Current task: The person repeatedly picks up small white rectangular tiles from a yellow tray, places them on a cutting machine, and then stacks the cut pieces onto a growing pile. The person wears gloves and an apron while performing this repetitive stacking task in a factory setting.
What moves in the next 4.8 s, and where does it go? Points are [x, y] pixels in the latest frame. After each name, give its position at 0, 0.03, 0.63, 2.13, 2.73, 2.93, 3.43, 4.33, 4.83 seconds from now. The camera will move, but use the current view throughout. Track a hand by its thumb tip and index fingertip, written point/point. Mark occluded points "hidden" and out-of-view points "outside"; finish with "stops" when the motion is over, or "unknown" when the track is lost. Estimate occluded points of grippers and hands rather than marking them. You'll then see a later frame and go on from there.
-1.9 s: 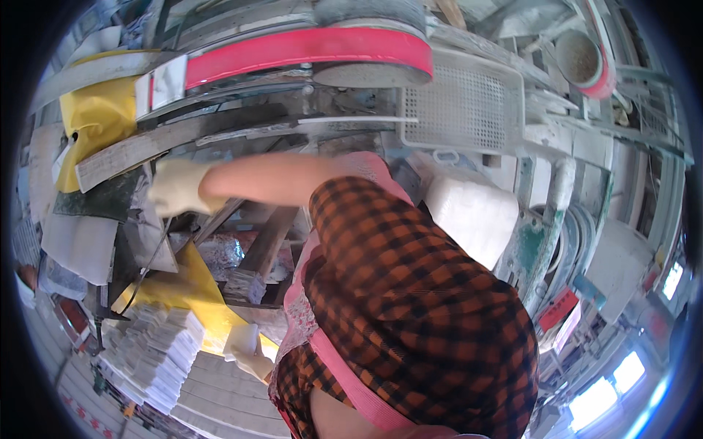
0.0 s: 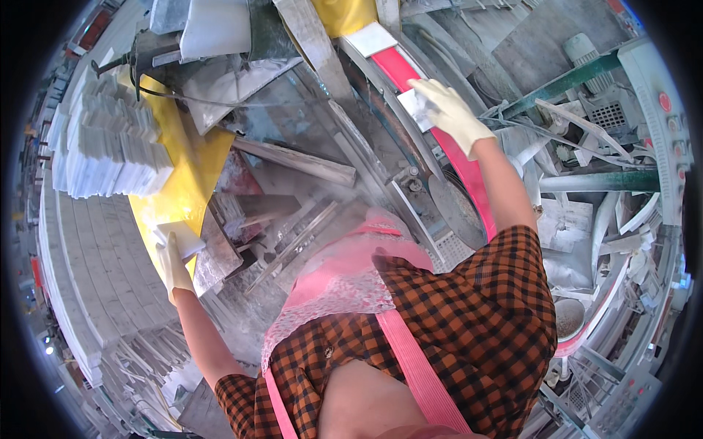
white marble tile: [420, 108] [422, 107] [406, 92] [381, 50] [378, 48] [383, 58] [398, 75] [409, 76] [414, 88]
white marble tile: hidden hidden hidden hidden hidden hidden [374, 44] [377, 50] [384, 56]
right hand: [427, 108]/[413, 86] [432, 108]/[420, 84] [400, 82]/[401, 75] [386, 70]/[392, 40] [351, 40]/[376, 29] [346, 43]/[374, 31] [371, 63]/[396, 55] [350, 60]/[355, 42] [414, 106]/[402, 76]

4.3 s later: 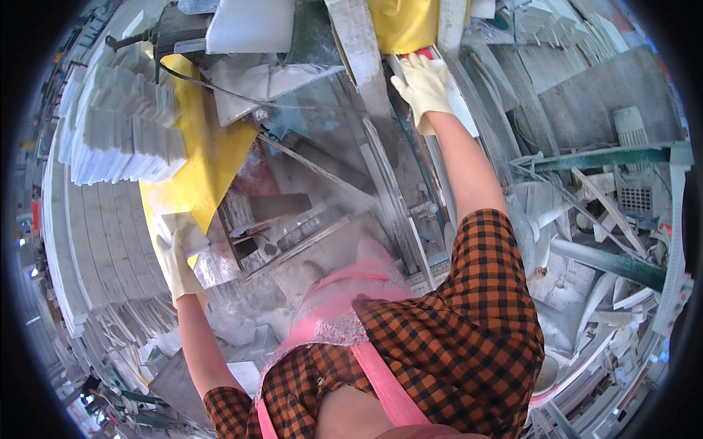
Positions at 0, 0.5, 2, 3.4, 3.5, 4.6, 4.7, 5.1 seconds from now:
white marble tile: [453, 112] [454, 128] [435, 99] hidden hidden hidden hidden hidden
left hand: [174, 226]/[162, 224] [177, 227]/[164, 222] [178, 225]/[166, 221] [181, 217]/[187, 218] [192, 219]/[190, 222] [206, 233]/[166, 223] [206, 244]/[164, 245] [209, 230]/[184, 249]
right hand: [395, 79]/[404, 59] [450, 145]/[446, 112] [437, 120]/[418, 69] [203, 246]/[162, 202] [200, 252]/[167, 199] [173, 225]/[173, 213] stops

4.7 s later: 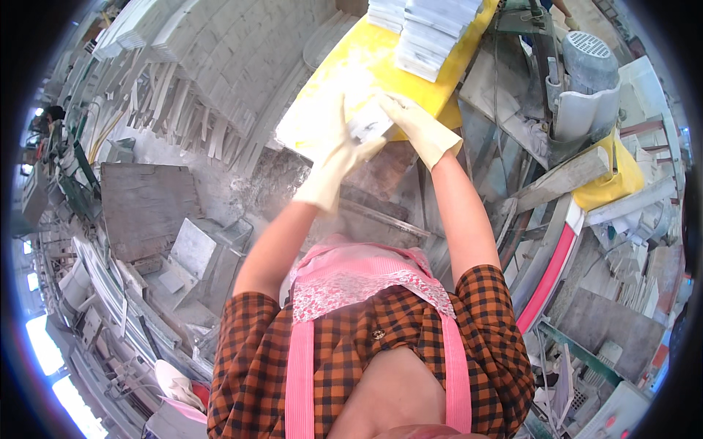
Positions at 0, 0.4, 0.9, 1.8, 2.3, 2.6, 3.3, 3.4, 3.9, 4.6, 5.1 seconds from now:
small stack of white tiles: [369, 120] [369, 124] [367, 121] [355, 106] [347, 120] [340, 119] [341, 119] [341, 114] [341, 110] [339, 108] [344, 112]
white marble tile: [576, 216] [576, 216] [576, 216] [576, 216] [570, 216] [562, 222] [551, 248] [544, 259] [539, 280] [538, 283] [553, 286]
white marble tile: hidden hidden hidden hidden hidden hidden [561, 219] [557, 232] [554, 249] [552, 254] [554, 259]
left hand: [382, 146]/[336, 96] [392, 140]/[335, 117] [383, 142]/[324, 95] [363, 133]/[340, 105] [353, 130]/[330, 103] [344, 132]/[320, 103] [344, 127]/[323, 101] [343, 125]/[322, 98] [346, 118]/[323, 88] [344, 117]/[322, 83] [350, 121]/[326, 89]
right hand: [380, 101]/[374, 94] [382, 100]/[375, 93] [385, 98]/[375, 99] [359, 100]/[355, 91] [561, 206]/[568, 216] [562, 191]/[576, 208] [552, 221]/[572, 234] [547, 235]/[567, 246] [525, 290]/[547, 276] [518, 291]/[546, 277] [547, 291]/[559, 286]

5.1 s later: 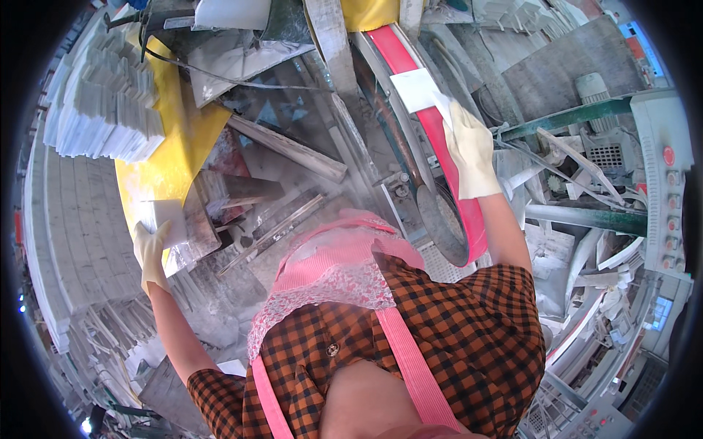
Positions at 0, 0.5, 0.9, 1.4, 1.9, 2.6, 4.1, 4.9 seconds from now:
small stack of white tiles: [161, 222] [162, 221] [167, 214] [170, 207] [171, 206] [174, 211] [136, 249] [165, 357]
white marble tile: [444, 110] [416, 91] [416, 76] [184, 195] [156, 216] hidden hidden hidden
white marble tile: [414, 90] [413, 96] [416, 81] [199, 189] hidden hidden hidden hidden
left hand: [166, 224]/[142, 224] [167, 225]/[146, 224] [175, 214]/[157, 222] [178, 199]/[166, 206] [168, 202]/[166, 206] [159, 241]/[166, 238] [143, 258]/[133, 255] [169, 353]/[162, 360]
right hand: [445, 120]/[451, 101] [420, 107]/[415, 87] [419, 90]/[433, 84] [198, 172]/[206, 162] [172, 226]/[175, 196] [161, 179]/[165, 189] [125, 213]/[124, 208] [162, 212]/[154, 193]

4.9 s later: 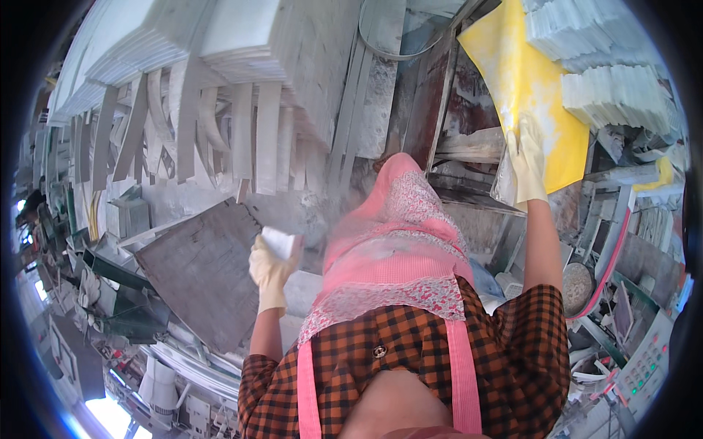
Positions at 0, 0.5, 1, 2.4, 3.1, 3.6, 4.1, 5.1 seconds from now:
small stack of white tiles: [280, 243] [359, 134] [385, 39] outside outside outside stops
long white flexible strip: [393, 57] [393, 57] [393, 57] [447, 15] outside stops
left hand: [302, 244]/[263, 240] [370, 155]/[333, 124] [393, 50]/[369, 34] outside outside [355, 12]/[364, 12] [357, 17]/[363, 20] [357, 7]/[357, 6]
right hand: [512, 133]/[522, 113] [492, 90]/[496, 73] [398, 25]/[395, 27] [422, 27]/[419, 29] outside outside outside outside

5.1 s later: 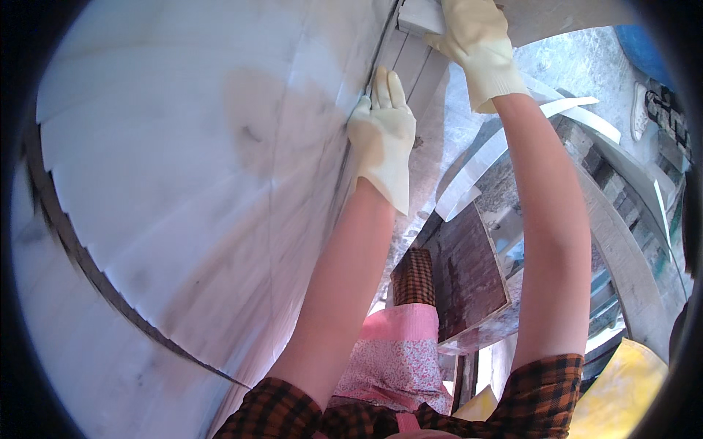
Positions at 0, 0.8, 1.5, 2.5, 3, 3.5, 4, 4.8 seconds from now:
small stack of white tiles: [422, 16] [428, 19] [428, 15] [419, 15] [424, 24] [426, 26] [426, 31] [444, 38]
left hand: [363, 97]/[371, 78] [361, 95]/[368, 78] [354, 95]/[366, 77] [356, 72]/[372, 57] [418, 78]/[396, 63] [416, 63]/[400, 40] [422, 60]/[397, 44] [442, 73]/[419, 60]
right hand: [441, 31]/outside [435, 30]/outside [460, 12]/[470, 4] outside/[453, 8] outside/[466, 17] outside/[464, 18] outside/[461, 18] outside/[459, 20]

